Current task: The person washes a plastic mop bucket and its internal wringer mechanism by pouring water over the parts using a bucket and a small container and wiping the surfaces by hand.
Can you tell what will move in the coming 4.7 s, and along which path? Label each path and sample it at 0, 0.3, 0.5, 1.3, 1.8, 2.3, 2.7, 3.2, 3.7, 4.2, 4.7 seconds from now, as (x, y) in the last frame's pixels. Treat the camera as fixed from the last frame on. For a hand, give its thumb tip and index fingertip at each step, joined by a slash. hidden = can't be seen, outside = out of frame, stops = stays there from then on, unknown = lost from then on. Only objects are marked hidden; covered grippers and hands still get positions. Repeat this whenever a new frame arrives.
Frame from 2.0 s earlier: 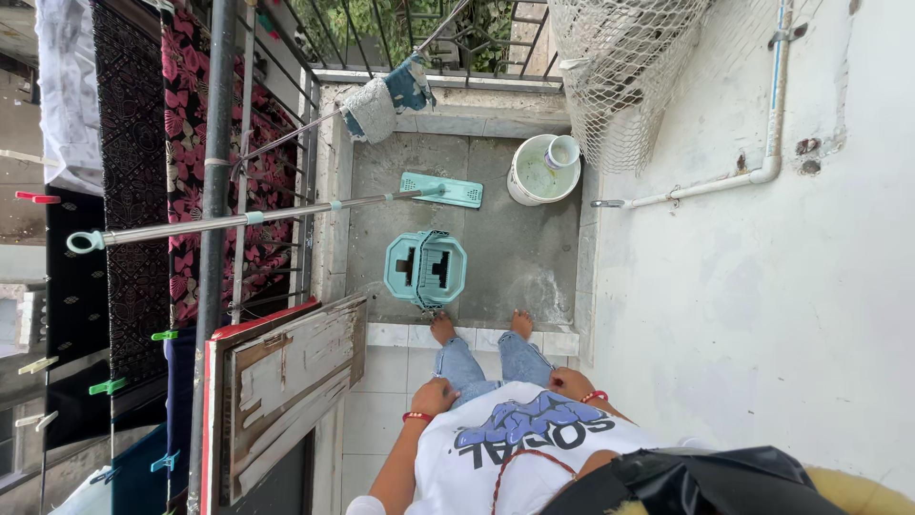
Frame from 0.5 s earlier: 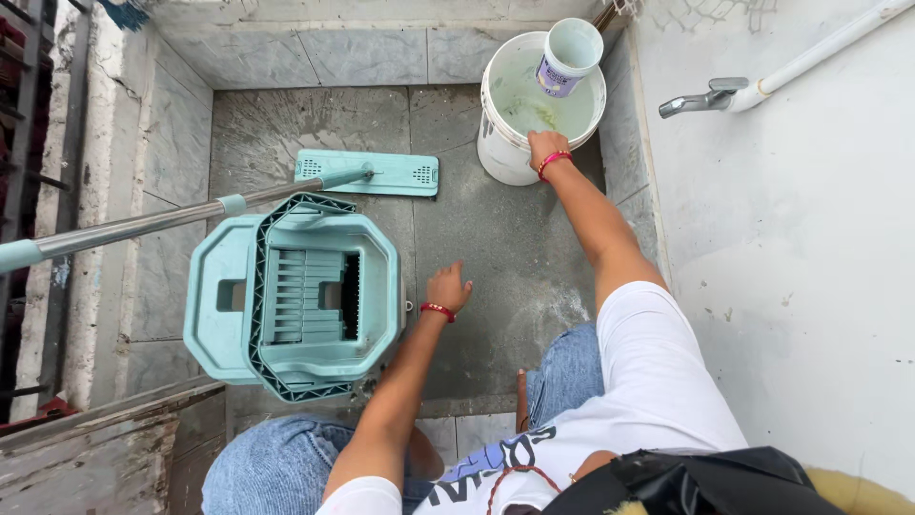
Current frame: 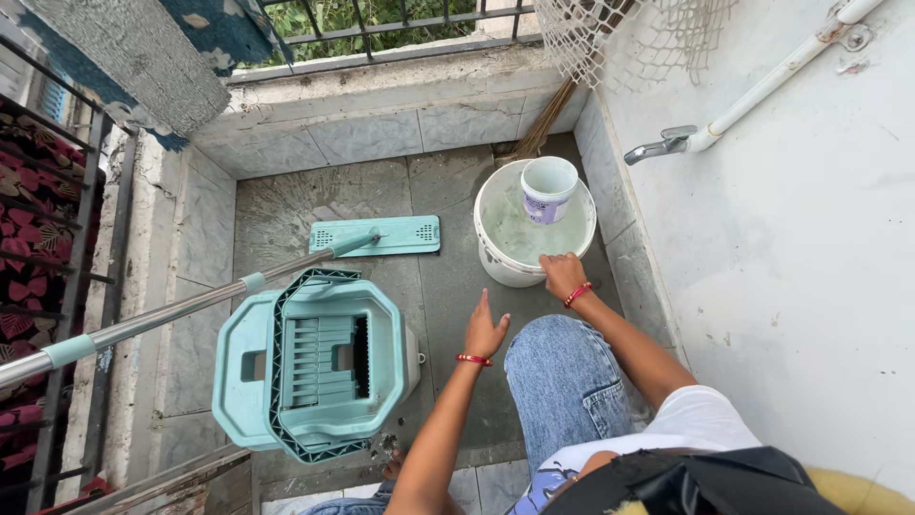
white round water bucket: (532, 223) (532, 241) (536, 247) (553, 234) (545, 238) stops
flat mop with steel pole and teal head: (254, 282) (254, 282) (254, 282) (254, 282) (254, 282) (254, 282) (254, 282) (236, 292) (222, 306) (170, 310) (212, 295)
left hand: (509, 317)/(482, 288) (517, 308)/(484, 268) (528, 304)/(517, 270) (584, 280)/(580, 279) (515, 316)/(505, 291) (369, 399)/(365, 399) (212, 493)/(203, 485) (242, 294)/(217, 289) (213, 326)/(176, 322) (149, 350)/(83, 369) (199, 328)/(146, 332)
right hand: (549, 273)/(545, 267) (564, 293)/(557, 282) (656, 181)/(681, 161) (673, 165)/(665, 137) (652, 164)/(644, 134) (421, 312)/(416, 298) (435, 270)/(435, 264) (420, 266)/(420, 260) (427, 242)/(451, 244) (441, 206)/(440, 214) (385, 231)/(395, 224)

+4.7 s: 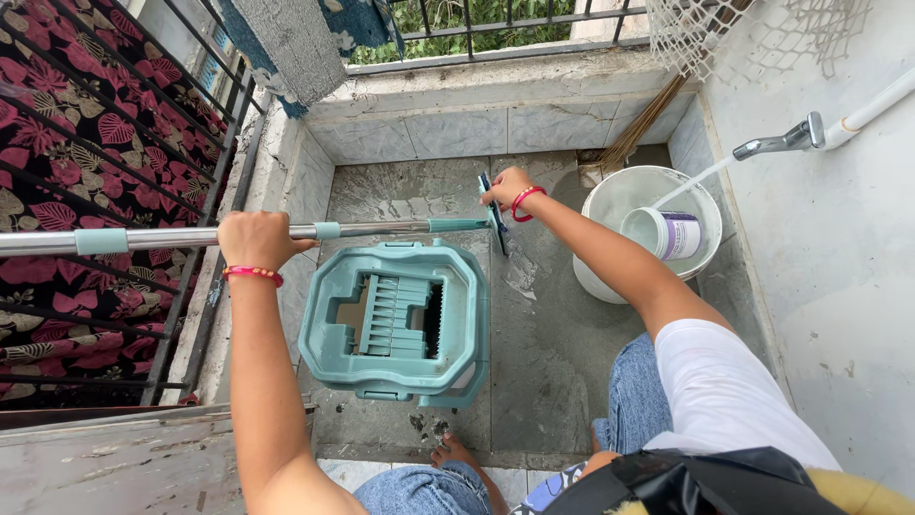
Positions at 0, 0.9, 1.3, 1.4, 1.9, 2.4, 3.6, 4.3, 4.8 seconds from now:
flat mop with steel pole and teal head: (326, 230) (337, 232) (317, 229) (308, 232) (286, 278) (328, 246) (336, 256) stops
white mop pad with blue ends: hidden (495, 219) (517, 253) (517, 272) (584, 318) (570, 316) stops
white mop bucket with teal handle: (397, 322) (397, 322) (397, 322) (397, 322) (397, 322) (397, 322) (408, 310) (418, 322) (419, 320)
left hand: (315, 249)/(275, 241) (375, 239)/(354, 232) (341, 232)/(315, 231) (325, 234)/(300, 234) (306, 278)/(274, 279) (320, 251)/(307, 240) (326, 297)/(340, 302) (337, 321)/(354, 322) (339, 324)/(349, 323)
right hand: (483, 203)/(493, 198) (502, 214)/(509, 211) (548, 257)/(540, 241) (544, 272)/(536, 259) (563, 323)/(558, 320) (495, 262)/(500, 257) (424, 197)/(439, 214) (492, 287)/(491, 289) (485, 332)/(484, 324)

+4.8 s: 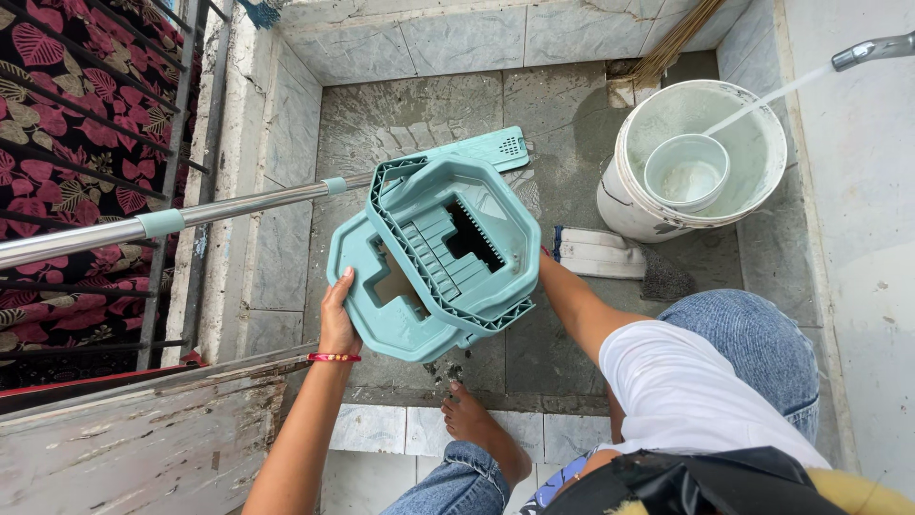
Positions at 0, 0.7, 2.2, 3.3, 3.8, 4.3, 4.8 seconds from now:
white mop bucket with teal handle: (433, 259) (435, 266) (524, 183) (516, 179) stops
left hand: (348, 271)/(358, 267) (346, 277)/(363, 272) (480, 250)/(500, 262) (460, 290)/(463, 283) (486, 284)/(486, 270) (487, 313)/(477, 301) (579, 316)/(575, 294)
right hand: (502, 266)/(502, 256) (618, 279)/(607, 257) (604, 205)/(609, 192) (623, 320)/(633, 305) (624, 324)/(636, 305) (617, 322)/(629, 301) (579, 293)/(576, 293)

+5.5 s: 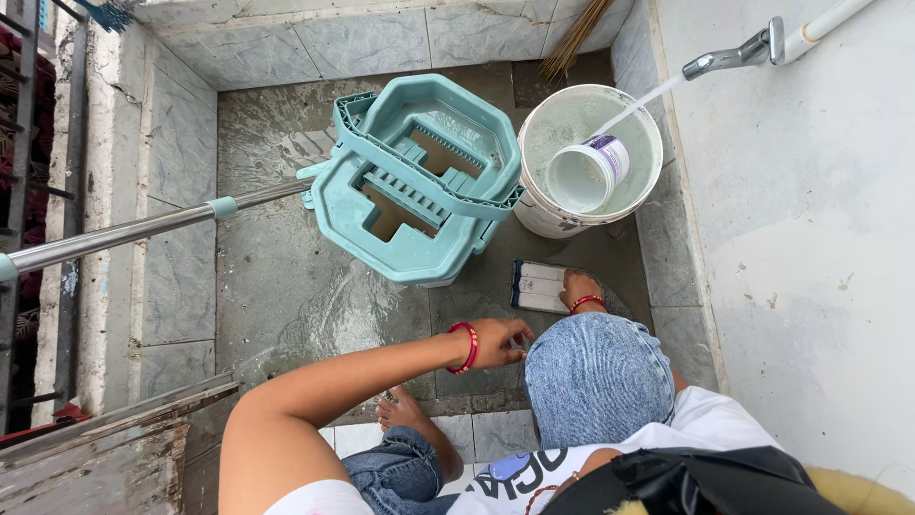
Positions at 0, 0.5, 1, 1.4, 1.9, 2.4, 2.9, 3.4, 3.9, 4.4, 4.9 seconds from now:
small white tub with purple label: (588, 175) (584, 161) (566, 155) (602, 81) outside (374, 24) (612, 138) (598, 161) (602, 162) (583, 84) (413, 68)
left hand: (522, 358)/(527, 338) (505, 172)/(485, 130) (491, 191)/(476, 147) (533, 172)/(533, 124) (487, 91)/(472, 66) (375, 154)/(347, 105) (351, 175)/(318, 176) (384, 200)/(379, 189) (387, 194)/(384, 191) (450, 190)/(451, 158) (453, 171)/(453, 154)
right hand: (559, 293)/(567, 282) (608, 162)/(608, 122) (584, 159)/(585, 149) (650, 73)/(639, 31) outside (421, 47)/(366, 2) (592, 99)/(593, 103) (569, 149)/(568, 145) (577, 156)/(578, 151) (622, 48)/(599, 25) (472, 65)/(431, 32)

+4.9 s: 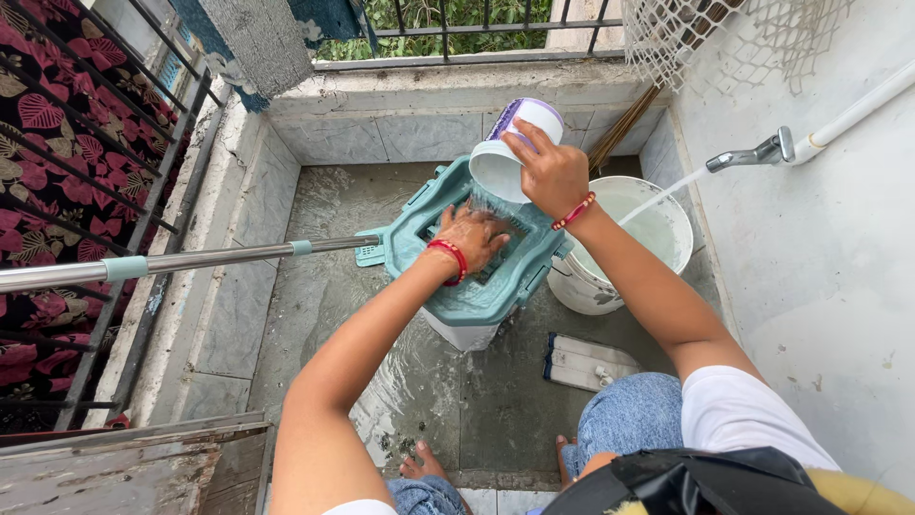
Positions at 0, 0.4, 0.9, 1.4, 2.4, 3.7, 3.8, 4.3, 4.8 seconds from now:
small white tub with purple label: (515, 150) (590, 173) (633, 222) (633, 222) (633, 222) (628, 247) (622, 259) (608, 244) (582, 241)
teal wringer lid: (473, 240) (473, 240) (483, 243) (489, 240) (395, 183) (506, 320) (510, 303) (505, 314) (511, 316)
left hand: (505, 241)/(506, 228) (448, 214)/(428, 177) (443, 174)/(435, 198) (442, 177)/(439, 199) (339, 118)/(306, 124) (498, 329)/(514, 320) (503, 327)/(513, 321) (478, 326)/(483, 324) (483, 312)/(506, 306)
right hand: (532, 160)/(505, 135) (599, 157)/(598, 139) (557, 273)/(542, 275) (561, 261)/(562, 263) (460, 223)/(452, 224) (613, 261)/(637, 258) (612, 265)/(640, 254) (613, 284)/(618, 273) (579, 301)/(574, 287)

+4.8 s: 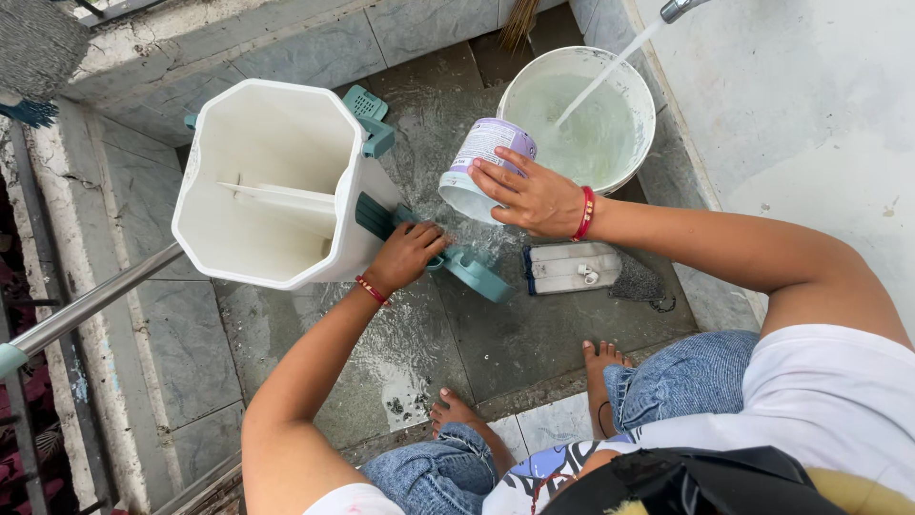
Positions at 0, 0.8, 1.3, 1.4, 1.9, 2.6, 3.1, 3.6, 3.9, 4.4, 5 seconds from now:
small white tub with purple label: (486, 169) (544, 127) (521, 121) (533, 104) (566, 134) (532, 116) (587, 70) (601, 223) (557, 325) stops
teal wringer lid: (452, 257) (447, 264) (457, 261) (456, 261) (449, 260) (464, 227) (471, 224) (455, 220) (464, 202) (544, 67) (569, 56)
left hand: (427, 253)/(448, 239) (421, 278)/(442, 269) (423, 267)/(443, 257) (417, 273)/(435, 265) (417, 277)/(432, 272) (430, 241)/(448, 203) (436, 252)/(430, 223) (424, 242)/(414, 227) (416, 232)/(410, 221) (401, 126)/(365, 85) (530, 102)/(485, 27)
right hand: (519, 215)/(508, 204) (558, 160)/(556, 139) (514, 176)/(510, 164) (523, 170)/(517, 152) (554, 163)/(546, 153) (531, 170)/(528, 164) (563, 132)/(563, 129) (587, 241)/(567, 203) (532, 183)/(535, 123) (592, 38)/(607, 17) (614, 34)/(636, 19)

